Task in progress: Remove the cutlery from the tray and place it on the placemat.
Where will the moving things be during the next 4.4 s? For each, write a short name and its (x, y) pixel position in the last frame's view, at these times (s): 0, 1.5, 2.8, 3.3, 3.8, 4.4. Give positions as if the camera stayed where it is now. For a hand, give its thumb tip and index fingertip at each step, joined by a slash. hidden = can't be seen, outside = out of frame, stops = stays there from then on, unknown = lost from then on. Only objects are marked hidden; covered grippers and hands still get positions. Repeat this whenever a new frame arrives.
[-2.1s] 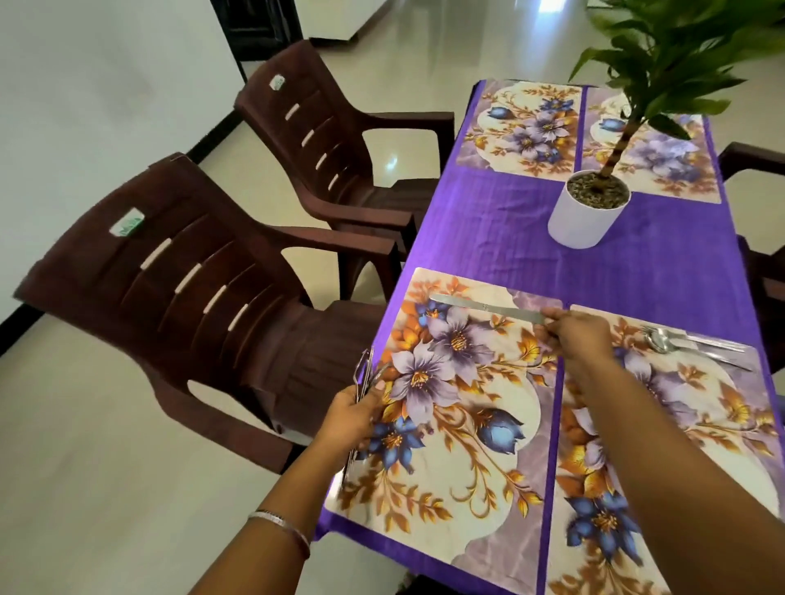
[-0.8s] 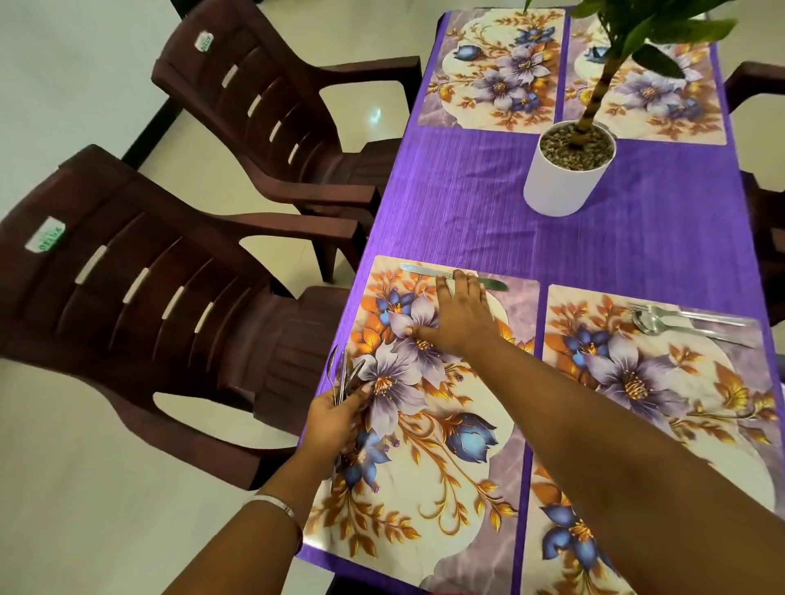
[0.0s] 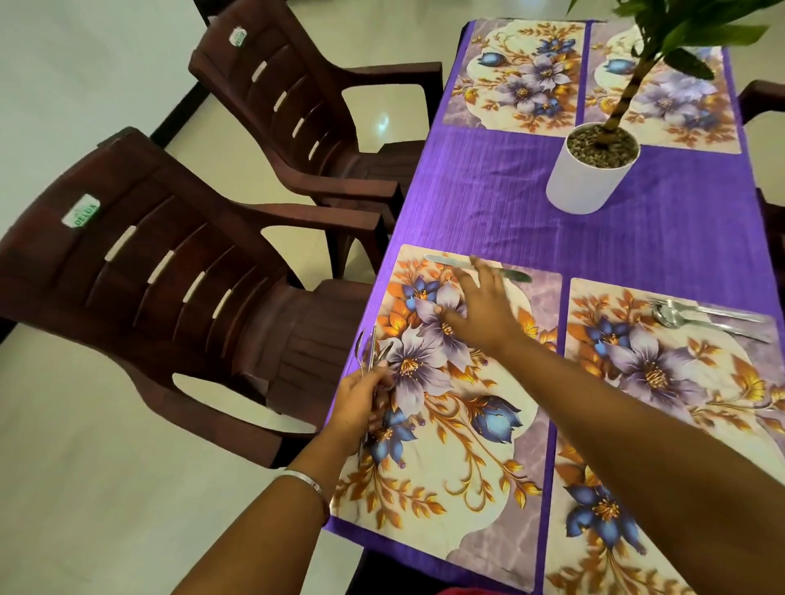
bunch of steel cutlery: (369, 374) (310, 478) (286, 485) (300, 516) (304, 525) (316, 512)
steel table knife: (480, 267) (462, 283) stops
steel spoon: hidden (416, 499) (378, 514) (357, 551) stops
left hand: (384, 366)/(391, 385) (335, 481)/(339, 486) (308, 479)/(319, 491) (324, 523)/(337, 537) (330, 553)/(324, 556) (343, 543)/(333, 540)
right hand: (439, 304)/(456, 268) (472, 506)/(475, 505) (432, 512)/(434, 515) (380, 474)/(389, 470) (374, 515)/(370, 504) (401, 501)/(398, 482)

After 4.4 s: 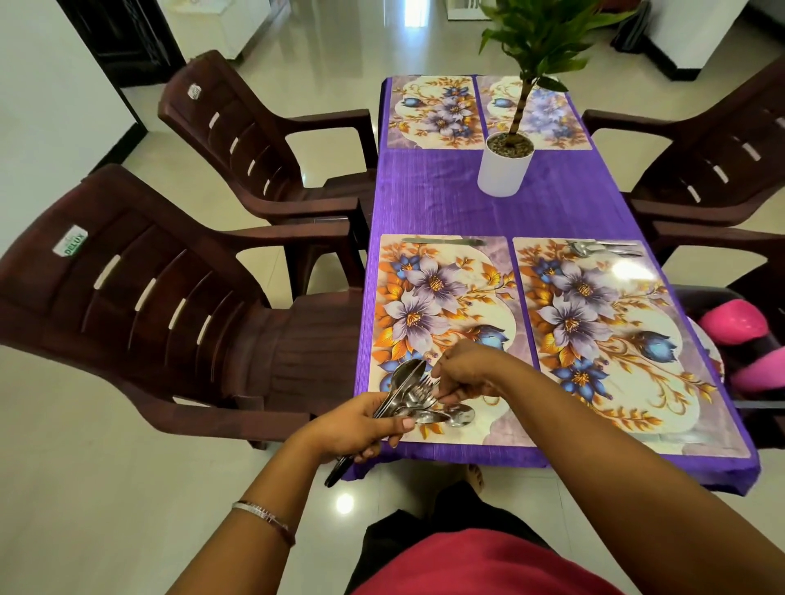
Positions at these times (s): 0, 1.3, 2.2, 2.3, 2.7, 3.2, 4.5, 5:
bunch of steel cutlery: (385, 409) (358, 402) (342, 407) stops
steel fork: hidden (388, 374) (417, 431) (420, 433) (421, 432) (423, 431) stops
left hand: (414, 422)/(404, 426) (380, 407)/(383, 422) (376, 416)/(362, 421) (379, 419)/(365, 423) (382, 426)/(364, 425) (384, 421)/(363, 424) (378, 413)/(358, 422) (378, 415)/(360, 420)
right hand: (444, 393)/(436, 387) (412, 358)/(412, 359) (474, 447)/(458, 445) (474, 447)/(457, 440) (461, 446)/(454, 431) (461, 442)/(447, 423) (470, 404)/(472, 401) (473, 403)/(475, 400)

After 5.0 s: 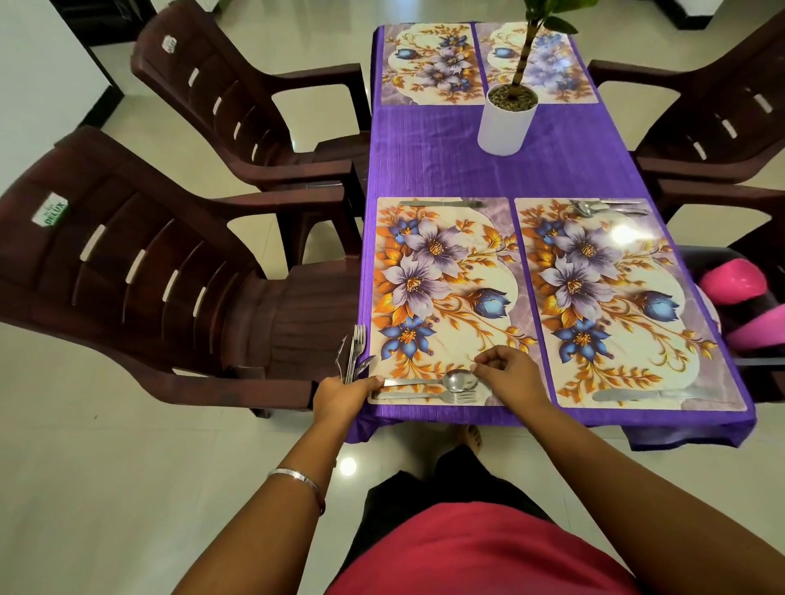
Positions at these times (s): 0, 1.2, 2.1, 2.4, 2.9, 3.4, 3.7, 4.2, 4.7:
bunch of steel cutlery: (348, 375) (348, 378) (344, 377) (345, 361) (462, 336) (736, 334) (674, 353) outside outside
left hand: (380, 380)/(362, 385) (382, 386)/(364, 390) (370, 378)/(364, 396) (365, 351)/(367, 376) (484, 325)/(484, 359) (764, 327)/(780, 367) (698, 330)/(721, 363) outside outside
right hand: (475, 366)/(477, 362) (468, 365)/(474, 375) (471, 365)/(477, 372) (472, 336)/(478, 335) (490, 272)/(487, 264) (770, 272)/(764, 262) (673, 272)/(656, 269) outside outside

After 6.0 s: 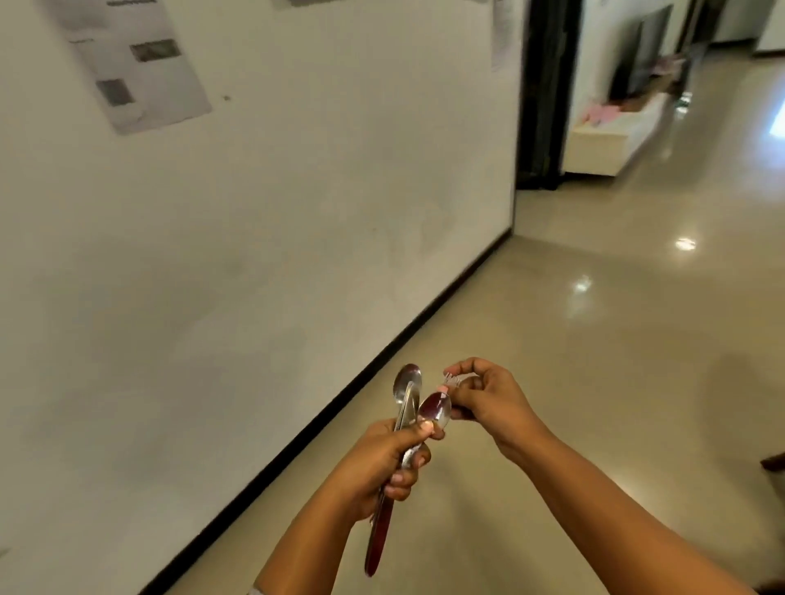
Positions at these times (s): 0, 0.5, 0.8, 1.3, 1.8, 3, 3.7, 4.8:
bunch of steel cutlery: (402, 442) (599, 276) (674, 220) (745, 153) outside outside outside outside
left hand: (433, 426)/(441, 438) (629, 270)/(631, 284) (704, 210)/(703, 226) (760, 145)/(762, 145) outside outside outside outside
right hand: (444, 394)/(444, 379) (649, 261)/(653, 253) (717, 207)/(718, 198) (774, 155)/(777, 158) outside outside outside outside

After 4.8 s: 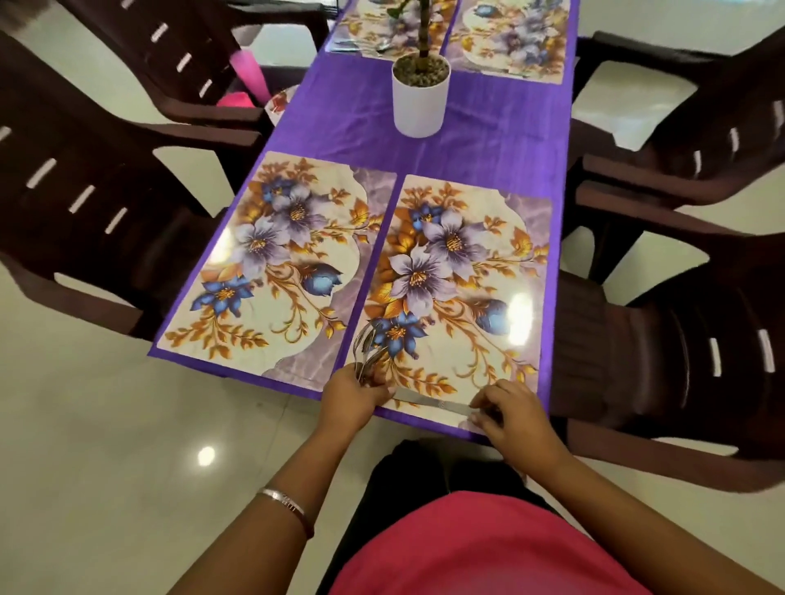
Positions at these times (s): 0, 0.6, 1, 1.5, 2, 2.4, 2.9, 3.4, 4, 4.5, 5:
bunch of steel cutlery: (364, 368) (365, 362) (394, 341) (440, 289) (409, 255) (409, 253) (410, 254) (413, 252) (411, 252) (413, 259) (416, 257)
steel spoon: hidden hidden hidden (540, 202) (492, 146) (511, 152) (526, 156) (536, 137) (533, 126) stops
steel fork: hidden hidden hidden hidden hidden hidden hidden hidden (476, 188) (457, 245) (510, 179)
left hand: (392, 386)/(378, 379) (392, 386)/(378, 378) (410, 328)/(416, 347) (458, 271)/(469, 288) (419, 238)/(425, 255) (420, 239)/(425, 255) (419, 237)/(427, 255) (416, 234)/(429, 256) (419, 227)/(431, 256) (431, 242)/(434, 255) (428, 243)/(432, 256)
right hand: (470, 414)/(470, 407) (467, 417)/(469, 405) (434, 318)/(437, 310) (557, 206)/(552, 200) (475, 200)/(471, 190) (490, 205)/(482, 202) (503, 207)/(495, 203) (479, 193)/(478, 188) (470, 175)/(470, 175) (444, 237)/(444, 235) (511, 181)/(502, 178)

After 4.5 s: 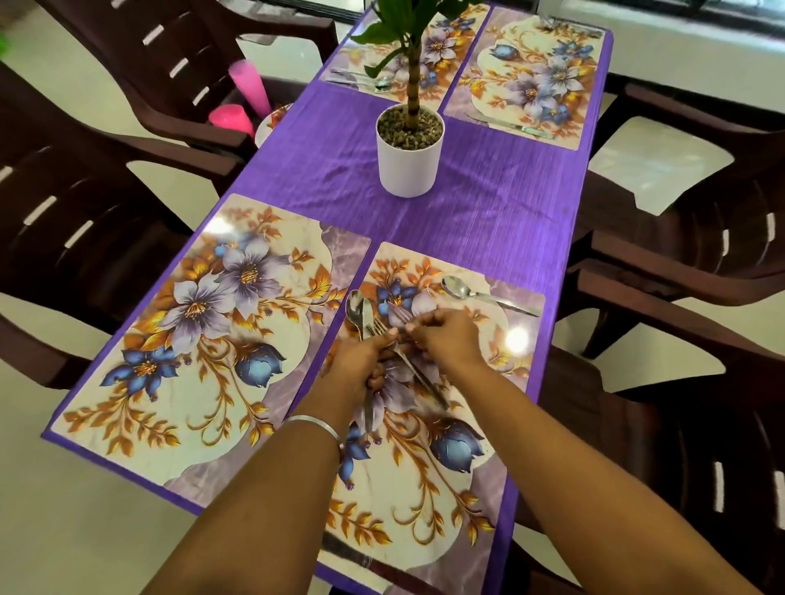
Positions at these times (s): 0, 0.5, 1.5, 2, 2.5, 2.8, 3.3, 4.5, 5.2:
bunch of steel cutlery: (373, 350) (378, 344) (375, 345) (375, 346) (375, 346) (376, 344) (374, 346) (140, 388) (202, 249)
steel fork: (423, 343) (500, 267) (485, 281) (484, 280) (483, 283) (484, 283) stops
steel table knife: hidden hidden hidden hidden hidden hidden hidden (192, 332) (295, 246)
left hand: (395, 332)/(398, 345) (394, 331)/(398, 344) (395, 330)/(399, 344) (395, 330)/(399, 344) (394, 330)/(400, 343) (395, 331)/(400, 344) (394, 331)/(399, 345) (163, 384)/(157, 391) (216, 236)/(214, 249)
right hand: (410, 331)/(410, 330) (500, 270)/(491, 262) (474, 294)/(470, 289) (501, 280)/(499, 271) (500, 285)/(499, 281) (488, 296)/(490, 284) (487, 301)/(488, 285) (225, 311)/(220, 306) (331, 266)/(328, 250)

